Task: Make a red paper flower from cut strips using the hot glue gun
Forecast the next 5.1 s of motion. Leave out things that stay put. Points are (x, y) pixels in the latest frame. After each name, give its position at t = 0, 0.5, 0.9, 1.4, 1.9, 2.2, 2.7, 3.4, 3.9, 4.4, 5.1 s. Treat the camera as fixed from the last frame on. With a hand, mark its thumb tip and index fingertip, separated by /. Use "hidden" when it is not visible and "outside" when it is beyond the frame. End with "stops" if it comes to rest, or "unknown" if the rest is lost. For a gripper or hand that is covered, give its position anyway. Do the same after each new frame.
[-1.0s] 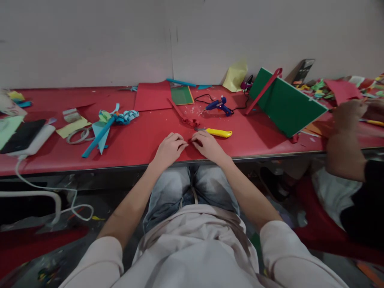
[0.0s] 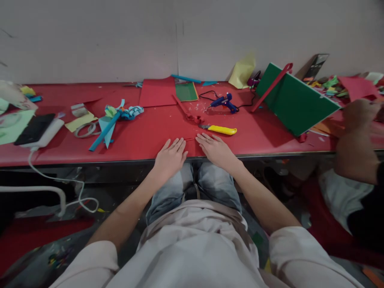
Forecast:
thin red paper strip: (190, 139) (191, 139) (192, 139) (192, 138) (192, 138) (191, 140) (194, 141) (192, 136) (194, 131) (195, 133) (206, 106)
left hand: (186, 151)/(186, 141) (184, 139)/(185, 138) (183, 140)/(186, 140) (183, 135)/(186, 137) (183, 136)/(186, 137) (181, 138)/(186, 138) (190, 140)/(192, 142) (188, 135)/(188, 133) (189, 124)/(187, 125) (191, 129)/(185, 128) (193, 105)/(191, 109)
right hand: (201, 145)/(195, 138) (198, 142)/(197, 142) (198, 140)/(196, 142) (199, 137)/(194, 139) (199, 135)/(195, 137) (196, 138)/(194, 139) (198, 138)/(196, 142) (196, 136)/(195, 138) (197, 133)/(196, 137) (200, 133)/(203, 135) (225, 107)/(223, 110)

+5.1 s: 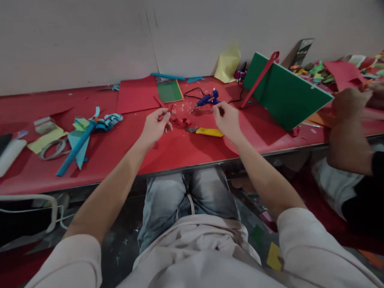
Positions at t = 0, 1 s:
left hand: (175, 111)/(174, 115) (182, 117)/(183, 111)

